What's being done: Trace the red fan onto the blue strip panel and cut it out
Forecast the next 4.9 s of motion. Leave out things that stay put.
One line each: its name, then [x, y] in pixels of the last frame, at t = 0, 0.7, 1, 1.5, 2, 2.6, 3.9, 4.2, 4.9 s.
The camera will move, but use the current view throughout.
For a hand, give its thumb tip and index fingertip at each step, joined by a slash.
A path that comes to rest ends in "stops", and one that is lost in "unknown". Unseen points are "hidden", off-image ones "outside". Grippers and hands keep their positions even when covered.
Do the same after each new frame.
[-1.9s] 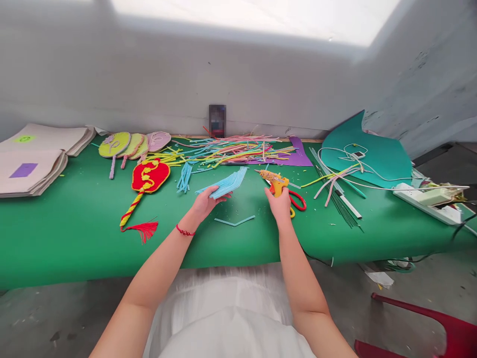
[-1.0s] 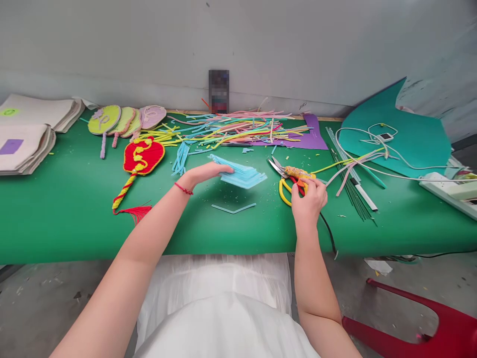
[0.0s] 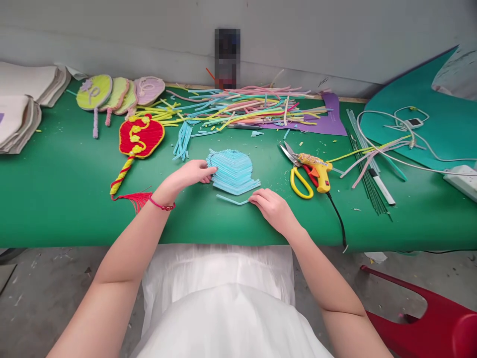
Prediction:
left hand: [218, 172]/[210, 176] [213, 188]/[217, 185] [215, 189]/[219, 188] [215, 187]/[218, 188] [215, 187]/[219, 187] [242, 184]/[244, 183] [243, 173]/[244, 176] stops
right hand: [254, 201]/[249, 203] [250, 192]/[249, 197] [250, 191]/[248, 196] [250, 190]/[249, 196] [253, 189]/[252, 190] [260, 178]/[258, 181] [264, 182]/[245, 175] [266, 183]/[245, 177] [266, 179]/[244, 176]

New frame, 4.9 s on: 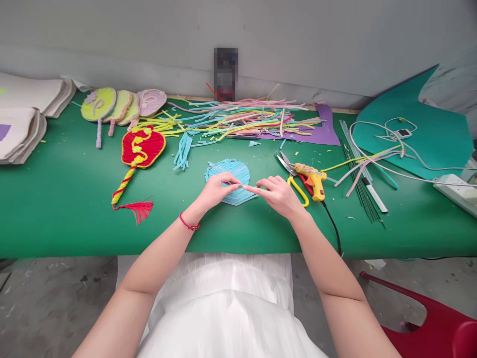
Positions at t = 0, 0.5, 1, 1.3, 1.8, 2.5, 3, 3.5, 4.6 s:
left hand: [241, 185]/[240, 188] [238, 182]/[240, 187] [238, 187]/[237, 192] [222, 173]/[224, 176] [187, 160]/[186, 159] [245, 202]/[242, 198] [244, 201]/[243, 198] [238, 203]/[243, 199] [235, 192]/[237, 192]
right hand: [263, 189]/[242, 186] [259, 188]/[241, 184] [256, 191]/[238, 190] [260, 189]/[248, 185] [262, 190]/[265, 191] [257, 195]/[256, 194] stops

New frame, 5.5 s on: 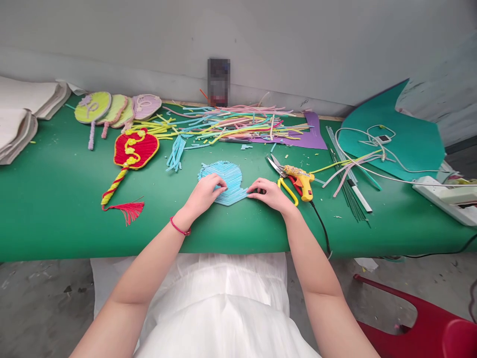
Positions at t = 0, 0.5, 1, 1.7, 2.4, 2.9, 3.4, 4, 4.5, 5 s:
left hand: [225, 188]/[225, 190] [221, 176]/[218, 176] [225, 182]/[222, 179] [227, 185]/[222, 178] [219, 176]/[220, 175] [221, 176]/[222, 179] [223, 181]/[226, 183] [195, 164]/[201, 169] [197, 165]/[201, 170] [219, 175]/[214, 161]
right hand: [248, 196]/[247, 194] [250, 187]/[248, 188] [221, 179]/[223, 184] [224, 180]/[231, 188] [288, 148]/[293, 144] [295, 151]/[287, 143] [276, 149]/[272, 153] [256, 171]/[267, 186] [249, 177]/[247, 176] [246, 176]/[245, 163]

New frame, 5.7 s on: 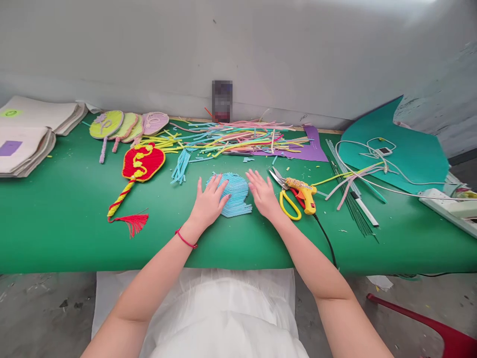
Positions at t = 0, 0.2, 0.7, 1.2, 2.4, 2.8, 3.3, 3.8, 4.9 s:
left hand: [229, 196]/[230, 185] [232, 202]/[233, 204] [238, 212]/[236, 209] [239, 215]/[237, 212] [224, 212]/[227, 211] [224, 213]/[225, 212] [223, 212]/[224, 212] [215, 208]/[217, 207] [209, 198]/[208, 191]
right hand: [250, 187]/[243, 177] [256, 195]/[251, 195] [244, 209]/[244, 210] [250, 213]/[249, 211] [233, 214]/[232, 212] [231, 215]/[230, 214] [229, 215]/[229, 215] [230, 214]/[229, 215] [243, 198]/[245, 189]

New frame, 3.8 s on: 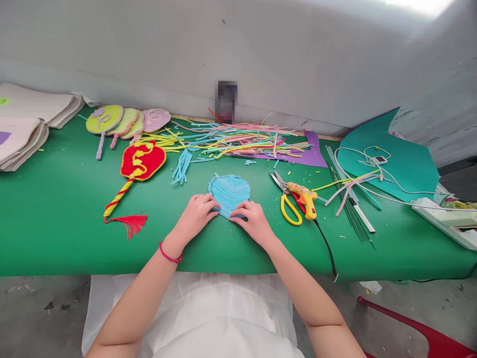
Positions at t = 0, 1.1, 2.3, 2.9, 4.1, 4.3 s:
blue pipe-cleaner panel: [230, 195] [230, 195] [225, 182] [224, 183] [224, 181] [227, 189]
yellow hot glue gun: [305, 198] [305, 198] [303, 195] [319, 188] stops
left hand: [217, 210]/[219, 209] [211, 200]/[210, 192] [218, 175]/[221, 175] [210, 171]/[219, 172] [211, 173]/[222, 173] [219, 180]/[225, 181]
right hand: [232, 217]/[231, 217] [246, 200]/[247, 192] [309, 203]/[314, 197] [309, 200]/[315, 198] [290, 205]/[295, 201] [291, 199]/[294, 193]

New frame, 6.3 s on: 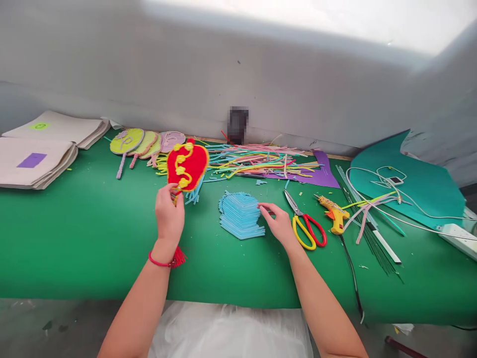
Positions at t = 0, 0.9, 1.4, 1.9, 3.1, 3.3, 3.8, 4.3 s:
red fan with yellow trim and tassel: [186, 170] [247, 214] stops
left hand: [179, 194]/[178, 185] [232, 195]/[232, 195] [226, 199]/[226, 192] [220, 199]/[225, 195] [221, 200]/[225, 196] [221, 200]/[226, 196] [235, 216]/[241, 202] [234, 215]/[241, 202]
right hand: [261, 207]/[256, 205] [257, 203]/[252, 206] [257, 202]/[263, 214] [258, 201]/[262, 213] [257, 199]/[263, 212] [257, 200]/[262, 212] [259, 200]/[265, 211] [262, 200]/[256, 196]

